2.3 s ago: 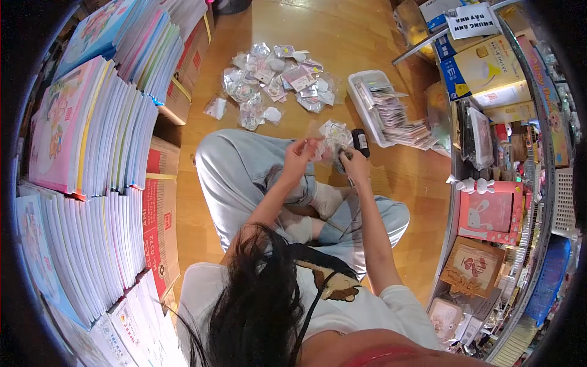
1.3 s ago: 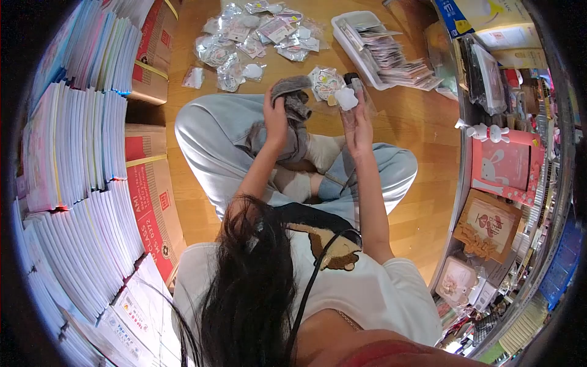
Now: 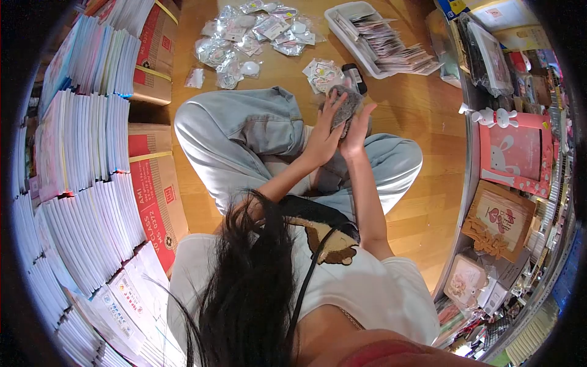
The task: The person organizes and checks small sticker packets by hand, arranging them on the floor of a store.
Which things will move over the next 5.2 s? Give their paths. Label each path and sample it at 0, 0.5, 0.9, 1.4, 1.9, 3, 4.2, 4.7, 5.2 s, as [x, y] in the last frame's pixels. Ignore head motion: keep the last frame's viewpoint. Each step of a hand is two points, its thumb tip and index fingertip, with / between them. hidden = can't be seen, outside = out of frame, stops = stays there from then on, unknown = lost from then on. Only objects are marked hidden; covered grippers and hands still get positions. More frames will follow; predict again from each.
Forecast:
gray cleaning cloth: [344, 106] [345, 106] [334, 96] [329, 90] [329, 95] [324, 94] [343, 102] [296, 79] [304, 82]
clear packet of white-backed stickers: hidden hidden hidden [341, 112] [338, 105] [333, 103] hidden [325, 108] [318, 119]
left hand: [345, 124]/[345, 95] [342, 127]/[344, 97] [337, 115]/[335, 86] [331, 100]/[328, 80] [336, 93]/[326, 89] [327, 90]/[321, 82] [345, 108]/[343, 82] [298, 72]/[296, 67] [306, 81]/[305, 65]
right hand: [376, 104]/[342, 88] [371, 104]/[345, 85] [359, 105]/[330, 89] [355, 109]/[328, 96] [339, 112]/[325, 101] [331, 112]/[324, 100] [353, 109]/[334, 99] [347, 109]/[336, 99] [340, 113]/[325, 104]

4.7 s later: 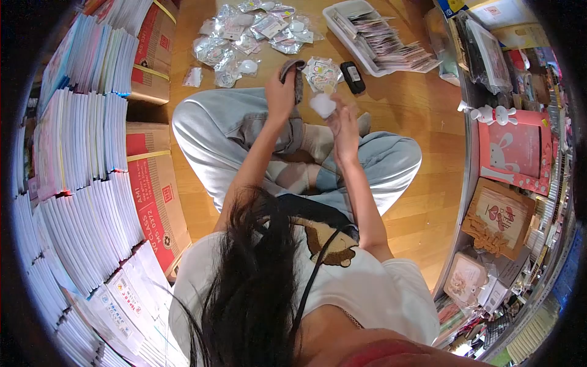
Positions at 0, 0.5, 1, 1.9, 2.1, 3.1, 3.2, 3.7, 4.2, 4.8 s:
gray cleaning cloth: [294, 76] [303, 79] [324, 97] [329, 98] [327, 106] [287, 94] [295, 76] [293, 70] [290, 71] [286, 83]
clear packet of white-backed stickers: [324, 106] [316, 117] hidden hidden [311, 74] [317, 70] stops
clear packet of pastel stickers: [248, 67] [248, 67] [248, 67] [248, 67] [248, 67] hidden hidden hidden [283, 88] [284, 88]
left hand: [296, 70]/[294, 65] [305, 78]/[304, 63] [323, 93]/[328, 71] [325, 96]/[326, 79] [306, 78]/[301, 62] [286, 92]/[296, 91] [287, 92]/[298, 91] [282, 87]/[291, 84] [280, 86]/[292, 87] [276, 83]/[291, 82]
right hand: [346, 106]/[335, 96] [339, 110]/[324, 101] [338, 106]/[322, 98] [329, 90]/[315, 91] [338, 96]/[327, 95] [293, 94]/[296, 84] [299, 80]/[305, 73] [292, 75]/[296, 68] [290, 75]/[293, 69] [286, 88]/[289, 82]

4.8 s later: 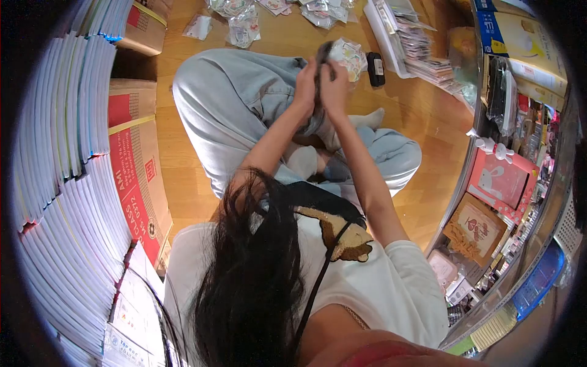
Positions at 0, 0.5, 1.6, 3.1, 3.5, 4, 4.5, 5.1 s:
gray cleaning cloth: [323, 62] [343, 53] [321, 59] [371, 87] [342, 88] [342, 78] [338, 74] [357, 73]
clear packet of pastel stickers: [324, 69] [326, 70] hidden [342, 78] [335, 74] hidden hidden [341, 82]
left hand: [314, 60]/[327, 62] [318, 64]/[325, 63] [320, 61]/[334, 63] [323, 62]/[333, 63] [335, 68]/[339, 65] [329, 66]/[344, 68] [329, 65]/[340, 64] [334, 69]/[348, 72]
right hand: [323, 68]/[324, 62] [346, 56]/[346, 55] [327, 63]/[326, 53] [381, 66]/[379, 64] [350, 74]/[354, 68] [343, 67]/[349, 64] [338, 67]/[344, 64] [357, 69]/[362, 68]

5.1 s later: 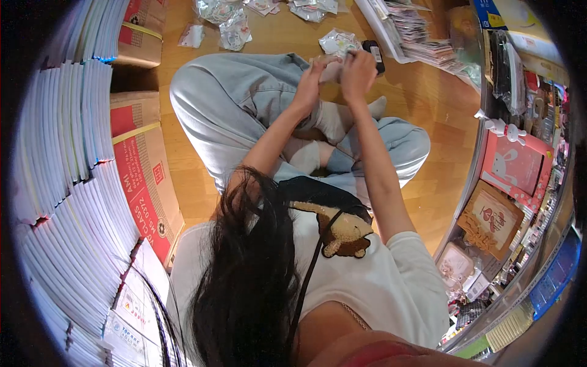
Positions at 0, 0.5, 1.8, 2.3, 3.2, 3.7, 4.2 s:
gray cleaning cloth: [349, 61] [385, 108] [349, 69] [282, 41] [291, 35] [288, 39] [275, 33]
clear packet of pastel stickers: [331, 71] [347, 47] [340, 46] stops
left hand: [319, 59]/[338, 60] [366, 79]/[357, 50] [268, 31]/[264, 25] [269, 39]/[268, 25] [268, 32]/[267, 22] [269, 31]/[266, 20] [271, 37]/[265, 25]
right hand: [349, 57]/[354, 55] [398, 96]/[399, 97] [353, 54]/[361, 50] [284, 39]/[278, 33] [294, 41]/[285, 27] [288, 34]/[283, 19] [279, 51]/[270, 32]

